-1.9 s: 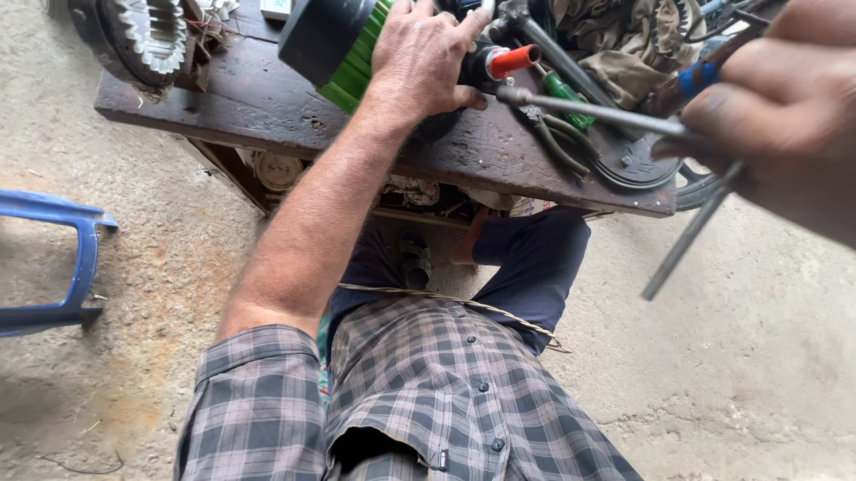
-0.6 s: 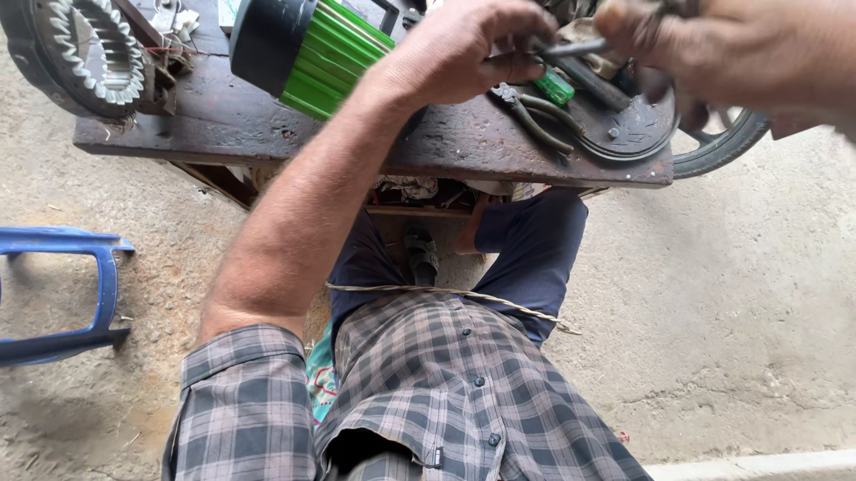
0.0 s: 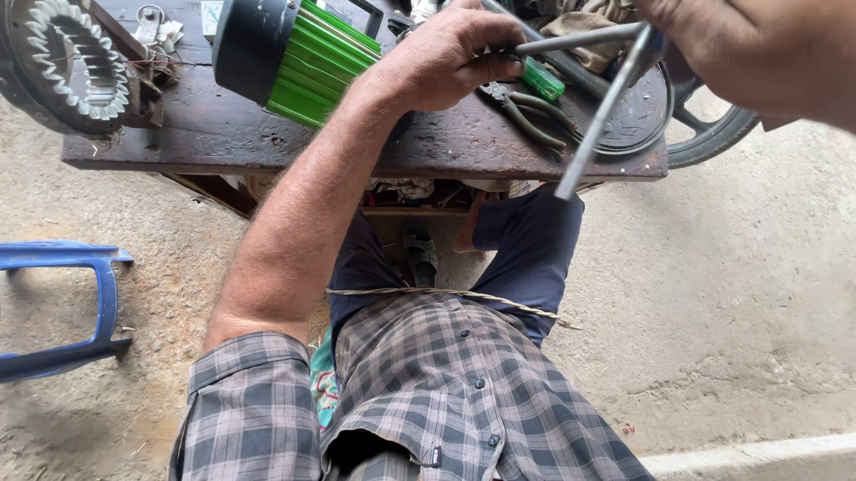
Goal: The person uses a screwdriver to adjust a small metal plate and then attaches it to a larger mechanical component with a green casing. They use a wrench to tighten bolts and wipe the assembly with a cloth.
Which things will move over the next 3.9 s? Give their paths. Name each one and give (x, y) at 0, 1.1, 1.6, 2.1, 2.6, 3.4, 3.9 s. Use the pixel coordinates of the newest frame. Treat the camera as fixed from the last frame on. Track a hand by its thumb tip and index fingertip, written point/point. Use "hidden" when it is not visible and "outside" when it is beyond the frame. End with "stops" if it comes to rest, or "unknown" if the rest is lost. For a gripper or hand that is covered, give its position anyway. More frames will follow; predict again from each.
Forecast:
metal T-handle socket wrench: (595, 36) (582, 22) (554, 14) (601, 10) (591, 10) outside (603, 5)
left hand: (523, 69)/(527, 58) (514, 64)/(520, 56) (535, 50)/(541, 11) (526, 56)/(523, 46) (520, 53)/(518, 48) (523, 45)/(527, 36) (516, 51)/(520, 43)

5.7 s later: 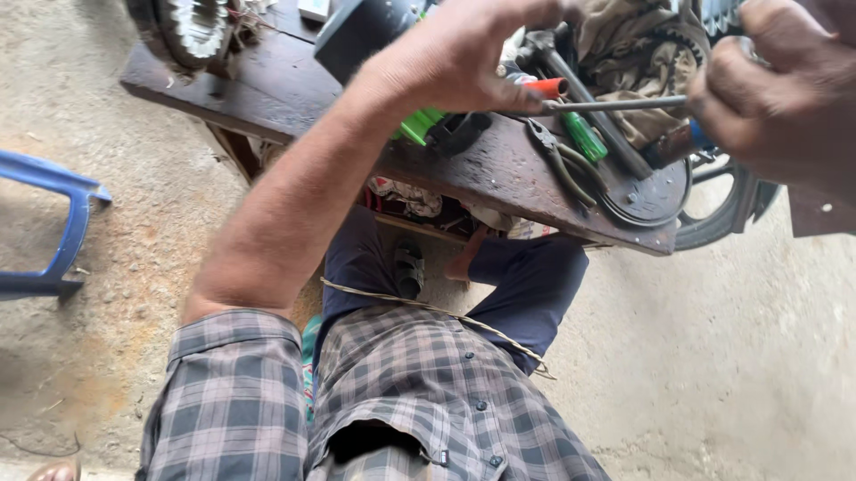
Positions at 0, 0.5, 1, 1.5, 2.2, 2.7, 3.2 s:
metal T-handle socket wrench: (629, 104) (624, 103) (630, 94) (640, 95) (654, 81) (632, 98) (646, 86)
green motor pump with orange nozzle: (417, 114) (409, 70) (409, 69) (409, 73) (415, 82) (428, 94) (427, 87)
left hand: (535, 105)/(570, 24) (498, 105)/(544, 75) (501, 97)/(558, 60) (554, 112)/(567, 87) (552, 121)/(559, 91) (458, 57)/(444, 30) (449, 54)/(434, 8)
right hand: (739, 99)/(713, 69) (660, 105)/(684, 101) (672, 47)/(669, 61) (671, 66)/(644, 43) (709, 110)/(713, 89) (687, 126)/(696, 100) (685, 75)/(731, 37)

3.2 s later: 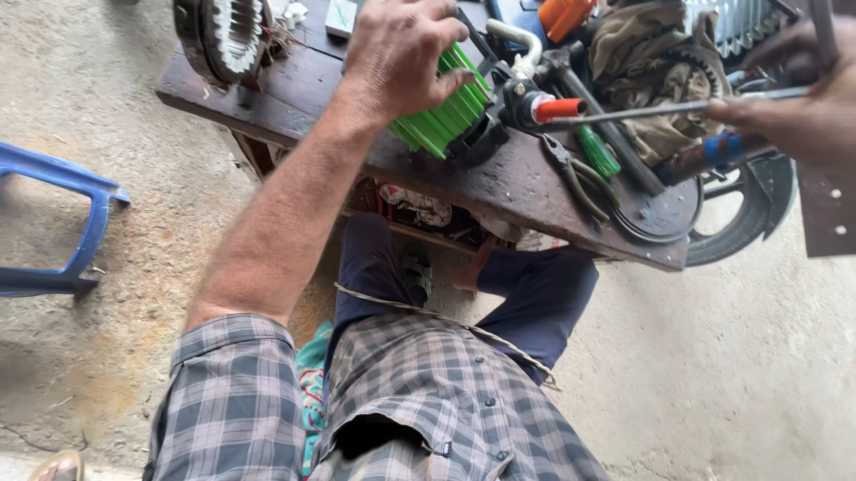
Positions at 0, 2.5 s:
metal T-handle socket wrench: (662, 110) (650, 122)
left hand: (471, 74)/(458, 31) (445, 62)/(431, 46)
right hand: (701, 101)/(747, 66) (698, 142)/(700, 140)

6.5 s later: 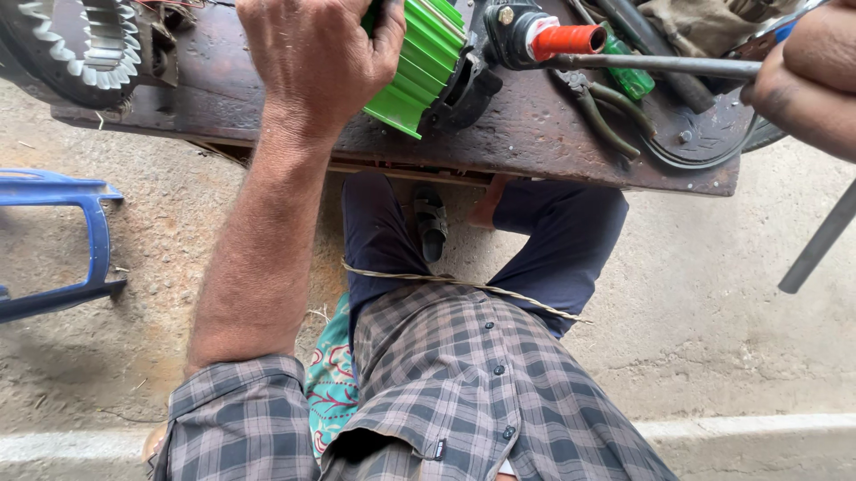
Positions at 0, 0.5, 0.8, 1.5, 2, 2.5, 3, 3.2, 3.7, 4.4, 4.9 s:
metal T-handle socket wrench: (669, 64) (686, 47) (720, 129) (844, 223) (717, 111) (707, 123) (698, 85) (671, 53) (678, 25) outside outside
right hand: (779, 120)/(793, 104) (752, 116)/(770, 95) (753, 121)/(781, 103) (748, 83)/(787, 43) (756, 62)/(798, 17) (695, 74)/outside (718, 62)/(746, 30) (714, 65)/(743, 32) (707, 58)/(722, 36) (736, 147)/(750, 130) (727, 177)/(740, 161)

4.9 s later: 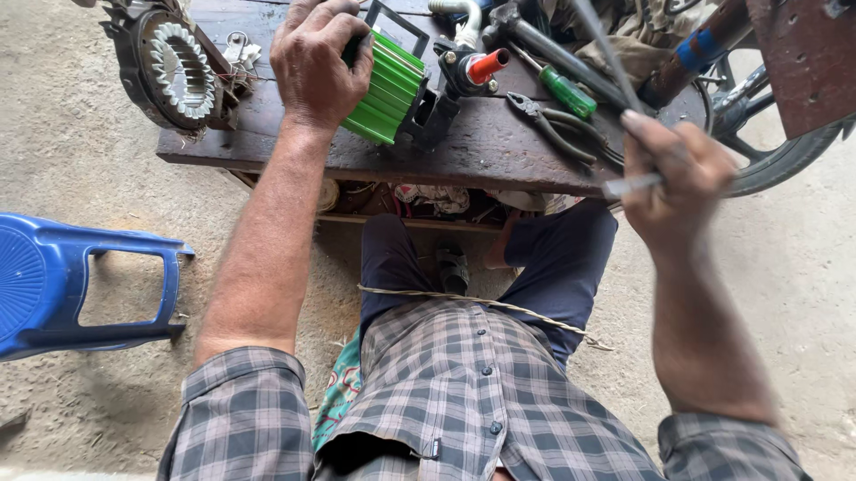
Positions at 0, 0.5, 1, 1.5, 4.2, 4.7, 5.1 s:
metal T-handle socket wrench: (615, 69) (575, 43) (562, 46) stops
green motor pump with orange nozzle: (395, 87) (399, 87) (401, 83) (409, 92) (360, 70) (362, 81) (363, 73)
left hand: (363, 37)/(361, 33) (384, 42)/(371, 31) (387, 42)/(374, 26) (386, 76)/(374, 50) unknown
right hand: (625, 130)/(629, 114) (565, 80)/(565, 54) (527, 115)/(547, 53) (463, 91)/(476, 68) (470, 84)/(504, 8) (470, 172)/(477, 132) (503, 188)/(508, 160)

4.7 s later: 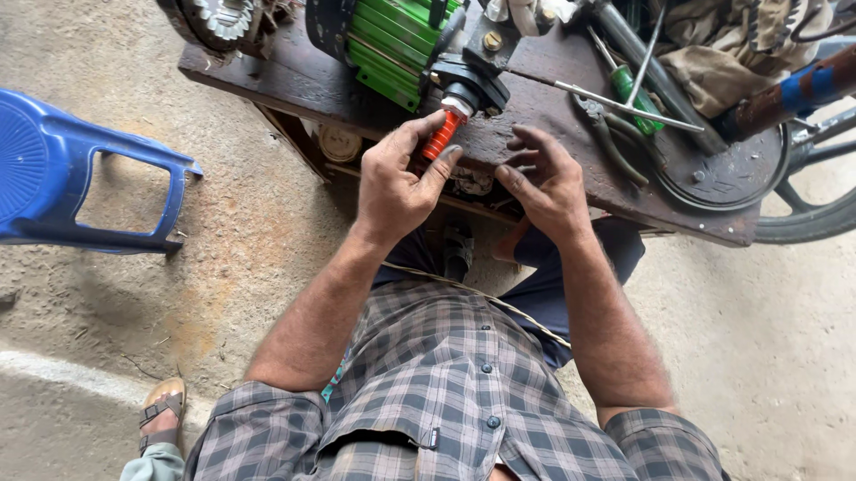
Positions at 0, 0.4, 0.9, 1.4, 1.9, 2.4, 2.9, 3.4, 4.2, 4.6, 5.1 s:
green motor pump with orange nozzle: (408, 43) (410, 32) (411, 4) (416, 3) (416, 3) (416, 3) (416, 3) (416, 3) (416, 3) (416, 3) hidden
dirty beige cloth: (729, 47) (729, 47) (729, 47) (729, 47) (729, 47) (729, 47) outside (665, 38) (723, 97) (361, 176) (349, 61)
left hand: (460, 154)/(443, 115) (341, 96)/(345, 80) (304, 22)/outside (127, 349)/outside (115, 320)/outside (410, 188)/(326, 119) (395, 222)/(378, 171) (536, 202)/(567, 168) (538, 195)/(548, 151) (337, 210)/(356, 188) (404, 59)/(410, 63)
right hand: (501, 170)/(519, 127) (531, 194)/(544, 165) (485, 174)/(549, 105) (629, 253)/(685, 229) (704, 255)/(749, 248) (659, 113)/(679, 87) outside (702, 18)/(728, 0) (675, 163)/(713, 142) (453, 199)/(452, 165) unknown

